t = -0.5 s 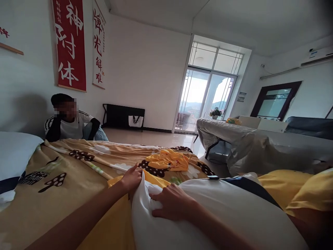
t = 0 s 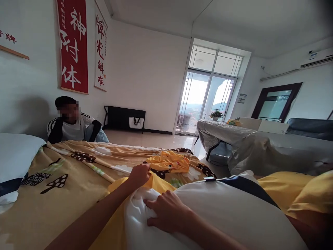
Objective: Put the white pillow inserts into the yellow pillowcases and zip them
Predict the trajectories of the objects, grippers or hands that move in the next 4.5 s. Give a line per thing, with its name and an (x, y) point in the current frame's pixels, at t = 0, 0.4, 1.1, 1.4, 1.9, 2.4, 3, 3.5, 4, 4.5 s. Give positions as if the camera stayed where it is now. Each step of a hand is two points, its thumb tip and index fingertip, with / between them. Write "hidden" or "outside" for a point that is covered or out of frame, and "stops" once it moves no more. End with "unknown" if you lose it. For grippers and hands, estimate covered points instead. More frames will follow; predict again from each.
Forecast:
white pillow insert with navy stripe: (216, 215) (218, 219) (222, 225) (218, 230) (214, 220) (202, 208) (194, 203) (191, 209) (201, 209) (198, 217)
yellow pillowcase: (117, 212) (125, 201) (128, 200) (141, 203) (127, 211) (129, 217) (122, 212) (116, 229) (127, 223) (136, 230)
left hand: (147, 172)/(149, 171) (161, 191)/(165, 188) (176, 182)/(176, 183) (178, 211)/(182, 214) (116, 193)/(122, 194) outside (163, 244)/(161, 248) (146, 229)/(149, 221) (191, 241)/(183, 237) (105, 234)/(110, 222)

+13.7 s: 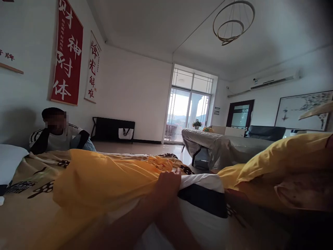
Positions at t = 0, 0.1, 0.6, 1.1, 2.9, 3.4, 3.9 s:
white pillow insert with navy stripe: (190, 208) (189, 212) (195, 198) (176, 191) (183, 190) (179, 193) (185, 178)
yellow pillowcase: (104, 191) (103, 192) (105, 192) (122, 186) (118, 189) (116, 187) (119, 185)
left hand: (174, 180)/(177, 174) (167, 183)/(171, 177) (174, 192)/(174, 187) (97, 150)/(91, 144) unknown
right hand: (153, 193)/(146, 192) (155, 200)/(151, 201) (148, 158)/(147, 153) (154, 160)/(158, 167) (172, 160)/(174, 167) (176, 162)/(177, 168) (109, 161)/(108, 164)

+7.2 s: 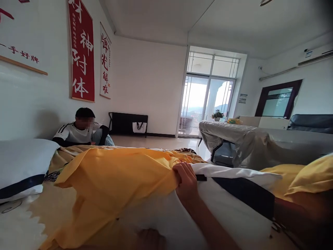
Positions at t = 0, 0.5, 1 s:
white pillow insert with navy stripe: (203, 205) (212, 193) (186, 193)
yellow pillowcase: (114, 187) (106, 190) (106, 190)
right hand: (175, 170)/(170, 176) (160, 139)/(156, 140) (155, 163)/(155, 166)

